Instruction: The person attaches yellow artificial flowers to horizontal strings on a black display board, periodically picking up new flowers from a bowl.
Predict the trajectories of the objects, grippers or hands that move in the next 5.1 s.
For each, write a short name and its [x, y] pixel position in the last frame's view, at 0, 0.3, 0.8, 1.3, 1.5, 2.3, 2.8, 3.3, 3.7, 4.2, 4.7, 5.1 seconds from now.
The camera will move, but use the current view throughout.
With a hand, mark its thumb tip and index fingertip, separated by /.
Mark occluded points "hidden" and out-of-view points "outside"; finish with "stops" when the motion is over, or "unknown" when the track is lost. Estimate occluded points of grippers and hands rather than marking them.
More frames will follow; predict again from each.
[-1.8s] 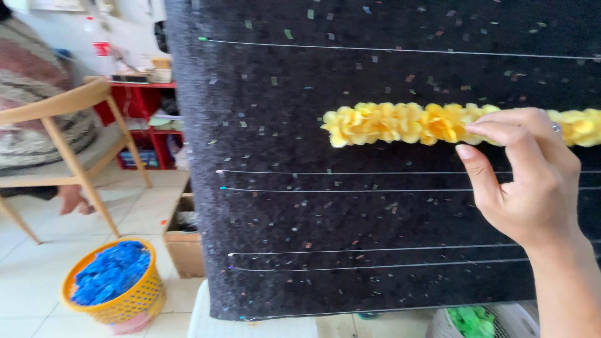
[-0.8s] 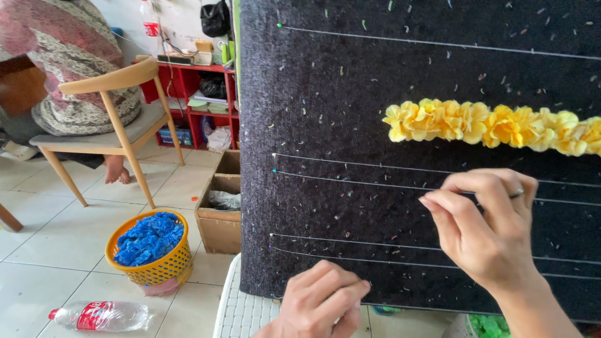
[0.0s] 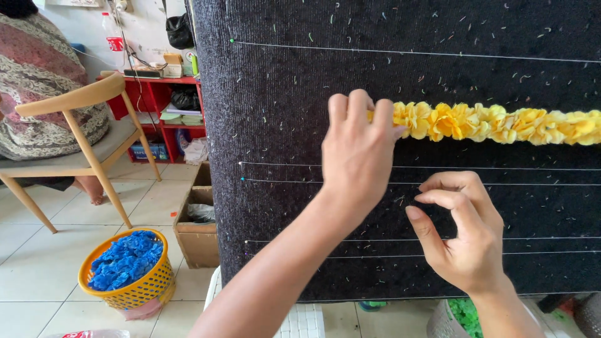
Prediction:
yellow artificial flower: [376, 118] [396, 190] [341, 226] [234, 170] [233, 167] [221, 164] stops
yellow artificial flower: hidden [368, 190] [291, 247] [228, 231] [227, 226] [238, 149] [232, 142] hidden hidden hidden hidden hidden
yellow artificial flower: hidden hidden [279, 240] [218, 235] [219, 231] [228, 221] [232, 212] [248, 141] [240, 135] stops
yellow artificial flower: hidden hidden hidden hidden hidden hidden hidden hidden hidden [427, 134] [407, 173] [276, 208]
yellow artificial flower: hidden hidden hidden hidden hidden hidden hidden hidden hidden hidden [378, 181] [253, 221]
yellow artificial flower: hidden hidden hidden hidden hidden hidden hidden hidden hidden hidden [335, 194] [192, 223]
left hand: [390, 127]/[374, 121] [393, 181]/[382, 186] [304, 235]/[300, 237] [239, 229]/[245, 220] [234, 226]/[243, 214] [240, 225]/[237, 208] [232, 218]/[238, 207] [244, 153]/[246, 153] [213, 145]/[226, 139] [204, 155]/[205, 143] [329, 214]/[329, 182] [273, 212]/[280, 208]
right hand: [413, 206]/[422, 199] [436, 209]/[434, 191] [345, 225]/[346, 220] [241, 173]/[241, 165] [240, 167]/[240, 160] [249, 156]/[249, 146] [232, 192]/[256, 189] [254, 142]/[255, 140] [255, 113]/[265, 131] [418, 152]/[438, 153] [373, 191]/[391, 198] [276, 211]/[284, 209]

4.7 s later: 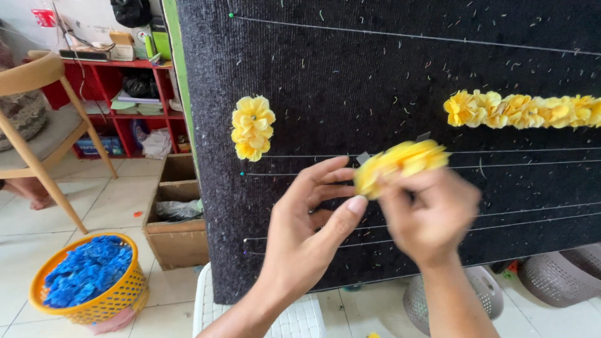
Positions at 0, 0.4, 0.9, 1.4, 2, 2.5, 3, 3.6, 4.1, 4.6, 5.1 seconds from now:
yellow artificial flower: [421, 158] [291, 197] [283, 115] [274, 106] hidden hidden hidden hidden hidden hidden hidden
yellow artificial flower: [396, 165] [273, 211] [257, 191] [285, 126] [277, 101] hidden hidden hidden hidden hidden hidden
yellow artificial flower: [372, 178] [222, 216] [192, 200] [199, 190] [228, 186] [250, 95] [243, 91] [243, 91] [243, 91] [243, 91] hidden
yellow artificial flower: hidden hidden hidden hidden hidden hidden [478, 117] [312, 183] [296, 171] [314, 159] [295, 76]
yellow artificial flower: hidden hidden hidden hidden hidden hidden hidden [278, 202] [284, 230] [278, 178] [287, 151]
left hand: [354, 200]/[348, 168] [289, 201]/[293, 197] [262, 190]/[270, 170] [262, 186]/[264, 168] [272, 184]/[272, 179] [262, 179]/[270, 178] [272, 182]/[279, 184] [296, 183]/[301, 173] [303, 190]/[295, 172] [278, 175]/[277, 180] [287, 147]/[285, 95]
right hand: [386, 176]/[403, 183] [292, 200]/[299, 198] [280, 117]/[281, 110] [288, 129]/[291, 126] [281, 167]/[283, 159] [280, 88]/[289, 92] [476, 110]/[502, 118] [313, 210]/[320, 189] [295, 187]/[305, 183] [320, 143]/[318, 141] [297, 76]/[298, 68]

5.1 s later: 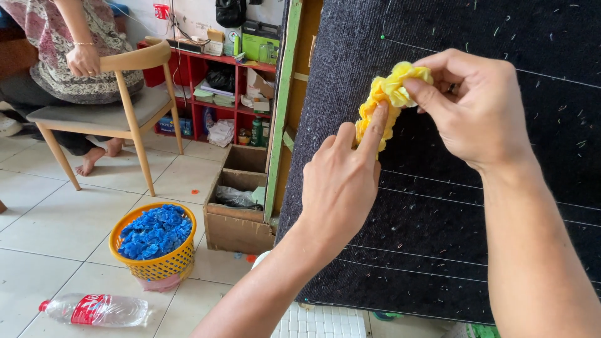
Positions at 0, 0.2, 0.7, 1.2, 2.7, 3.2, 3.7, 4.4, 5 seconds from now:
yellow artificial flower: [405, 84] [394, 86] [390, 77] hidden hidden hidden hidden hidden hidden
yellow artificial flower: [389, 158] [397, 147] [416, 118] [383, 62] [386, 68] stops
yellow artificial flower: hidden hidden hidden hidden hidden outside outside [437, 263] [444, 151]
left hand: [369, 155]/[382, 102] [369, 157]/[379, 103] [387, 151]/[379, 123] [366, 75]/[363, 86] [358, 215]/[368, 208] [403, 244]/[412, 246] [420, 268]/[417, 222] [415, 264]/[410, 262] [370, 75]/[347, 70]
right hand: [402, 84]/[405, 76] [389, 84]/[392, 81] [409, 120]/[411, 118] [375, 58]/[384, 64] [421, 191]/[448, 199] outside [520, 234]/[545, 229] [447, 269]/[447, 266] [429, 153]/[428, 138]

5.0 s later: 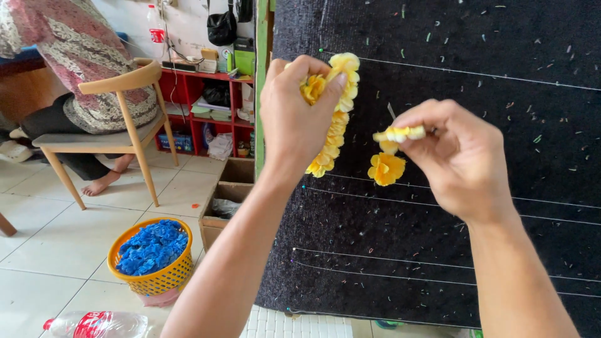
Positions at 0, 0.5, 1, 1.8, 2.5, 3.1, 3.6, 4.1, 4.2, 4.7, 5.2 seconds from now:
yellow artificial flower: [401, 135] [350, 82] [343, 86] [343, 86] [343, 86] [343, 86] [343, 86] [343, 86] [343, 86] [343, 86] hidden
yellow artificial flower: hidden [309, 96] [325, 145] [406, 170] [398, 161] hidden hidden hidden hidden hidden hidden
yellow artificial flower: hidden hidden hidden [360, 224] [425, 190] [399, 142] [394, 147] hidden hidden hidden hidden
yellow artificial flower: hidden hidden hidden hidden [363, 221] [388, 225] [420, 141] [397, 131] [397, 135] hidden hidden
yellow artificial flower: hidden hidden hidden hidden [340, 233] [348, 227] [366, 219] [382, 213] [382, 213] [400, 140] [396, 133]
yellow artificial flower: hidden hidden hidden hidden hidden [355, 257] [360, 245] [357, 224] [354, 223] [374, 217] [404, 178]
left hand: [344, 78]/[326, 76] [312, 104]/[318, 91] [330, 151]/[326, 143] [366, 238]/[381, 205] [373, 222]/[370, 224] [375, 225]/[375, 219] [354, 229]/[386, 198] [378, 217]/[377, 206] [377, 217]/[371, 208] [374, 217]/[377, 197] [380, 193]/[382, 178]
right hand: [398, 141]/[395, 128] [351, 78]/[354, 77] [368, 59]/[380, 75] [405, 176]/[403, 164] [420, 197]/[427, 185] [385, 152]/[411, 167] [403, 156]/[411, 140] [381, 138]/[409, 152] [379, 170]/[406, 175] [388, 142]/[397, 140] [403, 179]/[405, 177]

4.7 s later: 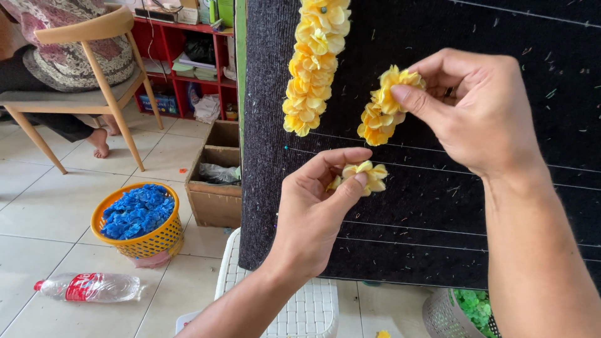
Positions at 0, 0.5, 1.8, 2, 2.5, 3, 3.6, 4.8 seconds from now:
yellow artificial flower: [365, 177] [401, 133] [394, 69] [394, 64] [412, 64] stops
left hand: [366, 176]/[369, 154] [373, 149]/[376, 132] [379, 135]/[390, 94] [378, 136]/[387, 94] [402, 116]/[420, 65] outside outside outside
right hand: [385, 91]/[395, 88] [400, 133]/[402, 131] [383, 66]/[400, 66] [394, 55]/[424, 79] [596, 83]/[597, 99] [564, 188]/[565, 183] outside outside/[377, 336]

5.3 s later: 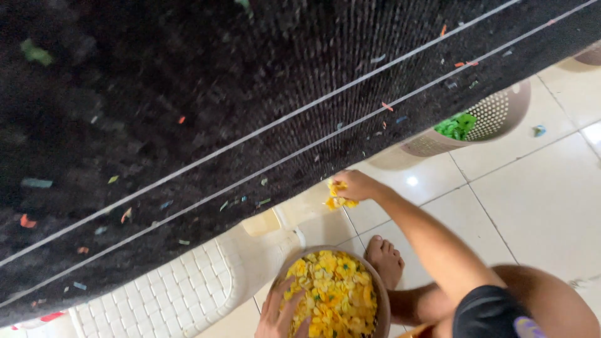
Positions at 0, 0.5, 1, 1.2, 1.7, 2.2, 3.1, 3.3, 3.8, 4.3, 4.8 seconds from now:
yellow artificial flower: hidden hidden hidden hidden [314, 178] [241, 262] hidden hidden hidden hidden hidden
yellow artificial flower: hidden hidden hidden hidden [291, 266] [240, 265] hidden hidden hidden hidden hidden
left hand: [311, 315]/[306, 290] [309, 288]/[293, 250] [294, 295]/[306, 272] [293, 310]/[299, 279] [303, 272]/[300, 259] unknown
right hand: [337, 192]/[340, 192] [304, 216]/[297, 206] [324, 195]/[315, 191] [332, 182]/[326, 185] [315, 176]/[315, 175] [254, 250]/[260, 249] unknown

